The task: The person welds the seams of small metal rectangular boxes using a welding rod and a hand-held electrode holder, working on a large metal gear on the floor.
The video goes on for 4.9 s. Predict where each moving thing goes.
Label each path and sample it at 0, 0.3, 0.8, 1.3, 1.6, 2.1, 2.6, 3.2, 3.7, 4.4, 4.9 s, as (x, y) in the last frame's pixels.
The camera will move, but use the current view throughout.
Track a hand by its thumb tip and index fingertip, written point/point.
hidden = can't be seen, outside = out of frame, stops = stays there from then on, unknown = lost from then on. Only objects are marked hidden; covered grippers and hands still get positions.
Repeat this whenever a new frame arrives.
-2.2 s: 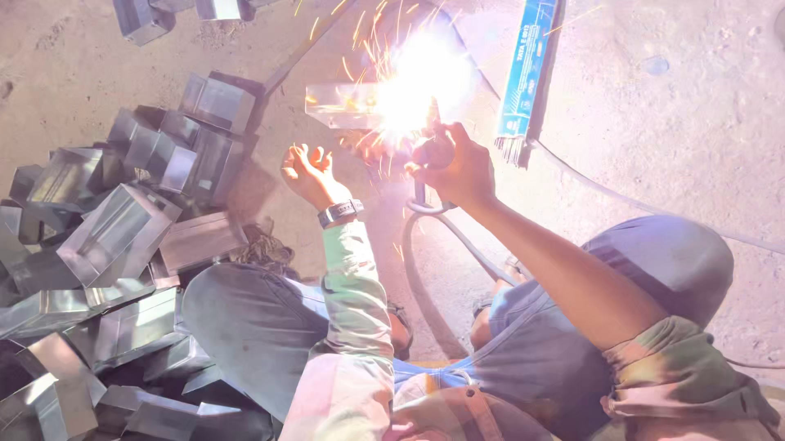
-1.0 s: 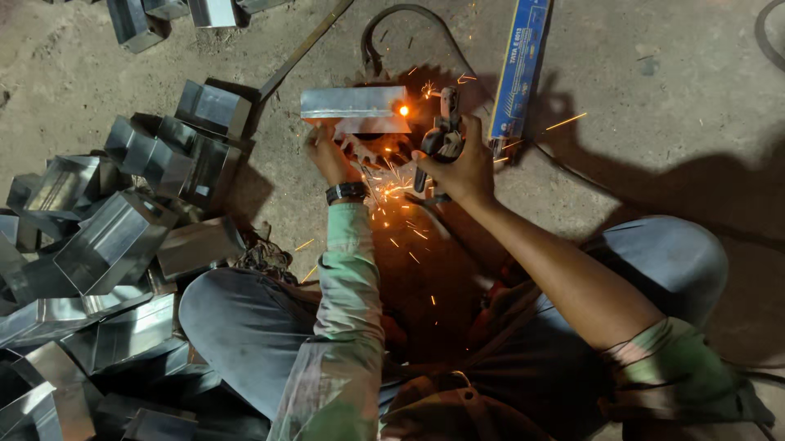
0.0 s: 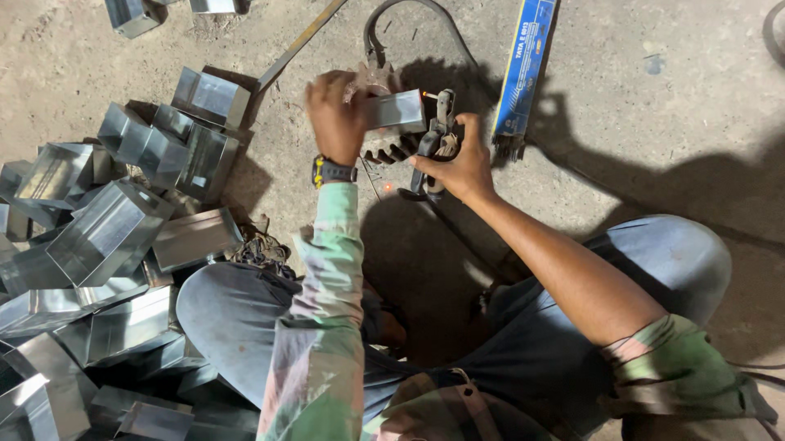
electrode holder: (438, 138) (439, 139) (437, 137) (433, 137) (430, 137) (464, 108) (469, 110) (466, 116) (424, 121) (471, 84) (439, 74)
shiny metal box: (378, 113) (363, 117) (363, 117) (363, 117) (363, 117) (372, 119) (344, 115) hidden hidden hidden hidden
metal box with black markings: (173, 124) (173, 124) (173, 124) (173, 124) (173, 124) (173, 124) (173, 124) (173, 124) (173, 124) (142, 130) (260, 130)
shiny metal box: (211, 98) (211, 98) (211, 98) (211, 98) (211, 98) (211, 98) (211, 98) (211, 98) (211, 98) (116, 78) (290, 131)
shiny metal box: (156, 154) (156, 154) (156, 154) (156, 154) (156, 154) (156, 154) (156, 154) (156, 154) (156, 154) (140, 165) (228, 144)
shiny metal box: (208, 163) (208, 163) (208, 163) (208, 163) (208, 163) (208, 163) (208, 163) (208, 163) (208, 163) (189, 179) (244, 184)
left hand: (360, 87)/(353, 80) (284, 126)/(283, 122) (276, 134)/(276, 132) (280, 133)/(278, 130) (282, 133)/(278, 132) (375, 134)/(356, 102) (330, 101)/(324, 81) (212, 192)/(192, 185) (302, 220)/(287, 210) (210, 112)/(193, 118) (301, 163)/(287, 156)
right hand: (413, 159)/(458, 119) (414, 159)/(455, 116) (416, 158)/(450, 123) (407, 155)/(444, 120) (406, 157)/(442, 119) (436, 116)/(491, 91) (439, 115)/(490, 95) (438, 124)/(488, 89) (411, 135)/(431, 88) (474, 102)/(471, 63) (433, 92)/(454, 46)

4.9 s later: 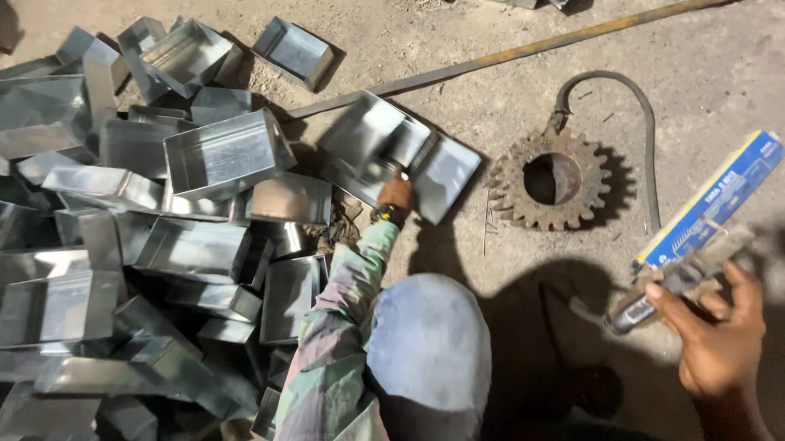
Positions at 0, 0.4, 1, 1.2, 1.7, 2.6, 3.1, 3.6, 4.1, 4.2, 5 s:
electrode holder: (675, 282) (662, 301) (629, 312) (629, 302) (626, 294) (648, 306) (635, 298) (624, 302) (648, 298) (648, 298) (635, 295)
metal box with black markings: (406, 143) (405, 164) (556, 134) (604, 202) (632, 225) (632, 225) (632, 225) (609, 209) (591, 196) (599, 195) (644, 267)
shiny metal box: (443, 178) (460, 214) stops
shiny metal box: (362, 130) (367, 160) (432, 168) stops
shiny metal box: (352, 181) (377, 205) stops
left hand: (409, 188)/(400, 170) (409, 196)/(395, 171) (530, 101)/(527, 111) (572, 169)/(572, 170) (523, 190)/(515, 183) (468, 219)/(455, 210) (464, 221)/(455, 215) (471, 214)/(461, 207) (550, 148)/(537, 130) (560, 145)/(559, 124) (570, 205)/(577, 197)
right hand: (657, 298)/(714, 268) (639, 312)/(699, 279) (601, 314)/(662, 295) (595, 312)/(661, 291) (596, 301)/(651, 278) (613, 303)/(667, 280) (601, 295)/(655, 287) (597, 288)/(652, 276) (624, 297)/(668, 302) (622, 296)/(663, 300) (602, 299)/(657, 288)

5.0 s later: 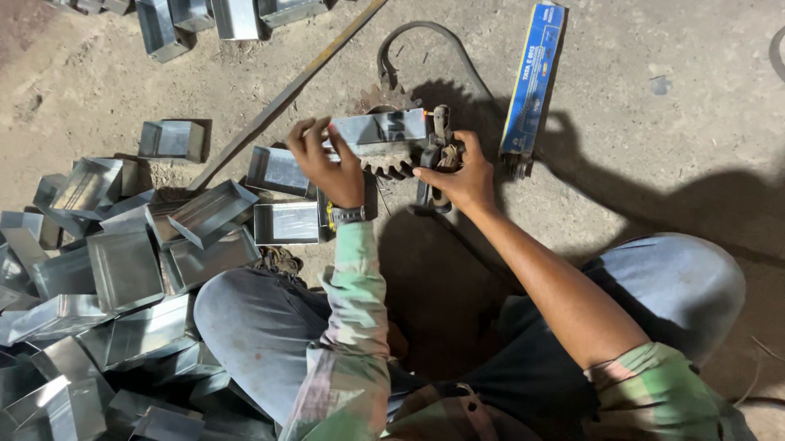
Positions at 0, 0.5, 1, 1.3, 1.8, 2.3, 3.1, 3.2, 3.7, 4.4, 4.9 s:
electrode holder: (438, 149) (437, 149) (436, 149) (438, 149) (437, 147) (432, 144) (463, 134) (462, 134) (453, 136) (444, 140) (444, 144)
metal box with black markings: (375, 130) (372, 128) (372, 128) (372, 128) (372, 128) (372, 128) (388, 150) (387, 150) (370, 102) stops
left hand: (331, 126)/(327, 118) (295, 142)/(291, 136) (296, 142)/(292, 136) (295, 142)/(292, 134) (296, 142)/(292, 136) (294, 140)/(290, 136) (403, 186)/(405, 172) (408, 190)/(412, 171) (367, 107)/(368, 108) (333, 122)/(333, 126) (310, 142)/(303, 141)
right hand: (417, 169)/(451, 134) (418, 168)/(451, 134) (418, 166)/(451, 134) (418, 166)/(449, 132) (420, 165)/(446, 132) (411, 160)/(445, 121) (450, 146)/(477, 117) (446, 147)/(477, 115) (433, 156)/(463, 122) (426, 162)/(454, 125) (429, 158)/(450, 122)

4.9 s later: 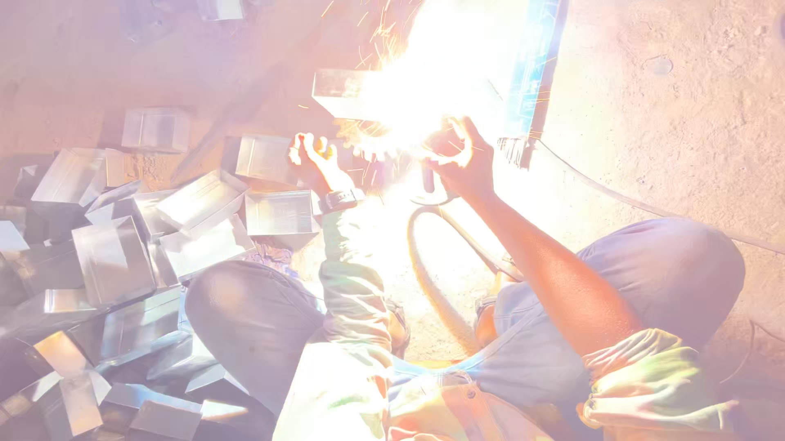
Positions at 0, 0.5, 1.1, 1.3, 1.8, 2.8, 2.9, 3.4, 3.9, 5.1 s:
electrode holder: (439, 141) (442, 129) (438, 136) (439, 134) (443, 124) (445, 133) (444, 132) stops
metal box with black markings: (362, 96) (362, 96) (362, 96) (362, 96) (362, 96) (376, 113) (376, 112) (367, 113) stops
left hand: (304, 137)/(297, 137) (299, 144)/(295, 144) (303, 146)/(298, 144) (304, 146)/(300, 143) (306, 145)/(305, 143) (380, 82)/(382, 80) (393, 96)/(392, 94) (304, 117)/(301, 112) (266, 131)/(269, 134) (283, 126)/(285, 125)

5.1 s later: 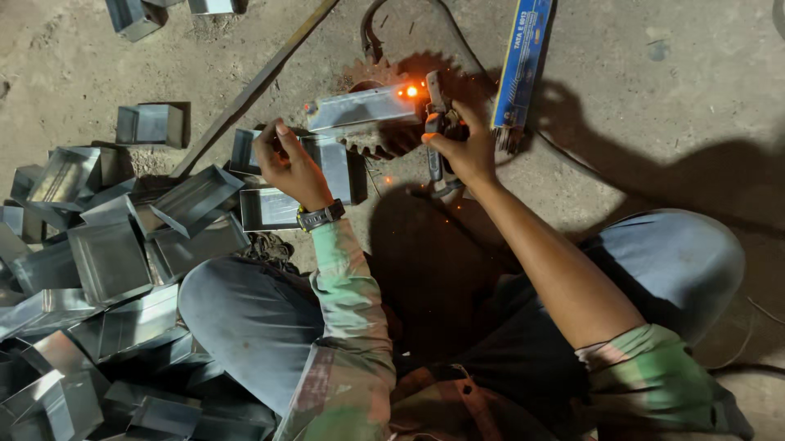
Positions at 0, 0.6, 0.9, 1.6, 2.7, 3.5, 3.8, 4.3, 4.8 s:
electrode holder: (439, 125) (515, 99) (606, 67) (699, 17) (572, 12) (534, 51) (569, 4) (508, 36) (495, 44)
metal box with black markings: (363, 109) (379, 129) (347, 30) hidden hidden hidden hidden hidden hidden
long welding rod: hidden hidden hidden hidden hidden (385, 115) (408, 130) (389, 125) (350, 85)
left hand: (280, 124)/(282, 122) (372, 133)/(368, 128) (333, 41)/outside (455, 143)/(450, 143) (438, 206)/(429, 210) (405, 131)/(411, 127) (403, 110)/(420, 108) (378, 82)/(394, 74) (349, 86)/(340, 86)
right hand: (426, 138)/(450, 100) (549, 58)/(513, 86) (671, 23)/(607, 39) outside (570, 8)/outside (519, 44)/(520, 39) outside (500, 57)/(538, 31) (476, 71)/(498, 39)

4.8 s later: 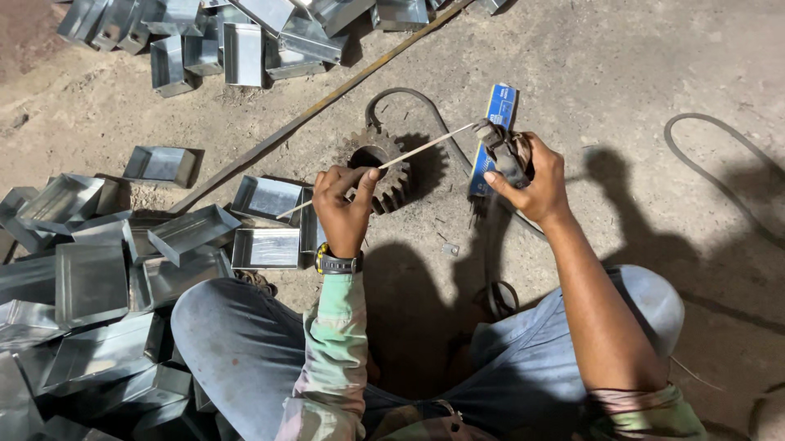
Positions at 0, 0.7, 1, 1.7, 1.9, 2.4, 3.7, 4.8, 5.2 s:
electrode holder: (504, 154) (501, 149) (499, 148) (485, 201) (500, 192) (525, 161) (542, 165) (614, 175) (629, 178)
shiny metal box: (267, 198) (267, 198) (267, 198) (267, 198) (267, 198) (267, 198) (258, 201) (355, 170) (360, 166)
long welding rod: (378, 170) (380, 176) (380, 172) (395, 140) (409, 140) (441, 104) (469, 94) (501, 126) (515, 124)
left hand: (377, 172)/(367, 170) (388, 172)/(378, 173) (386, 170)/(374, 169) (317, 150)/(315, 144) (337, 150)/(315, 139) (309, 201)/(296, 216) (298, 215)/(300, 214) (402, 174)/(389, 172) (344, 162)/(346, 165)
right hand: (487, 173)/(507, 150) (484, 171)/(508, 163) (483, 183)/(500, 150) (461, 232)/(481, 195) (476, 211)/(502, 182) (501, 171)/(530, 156) (520, 160)/(548, 154) (591, 182)/(606, 156) (607, 189)/(622, 160)

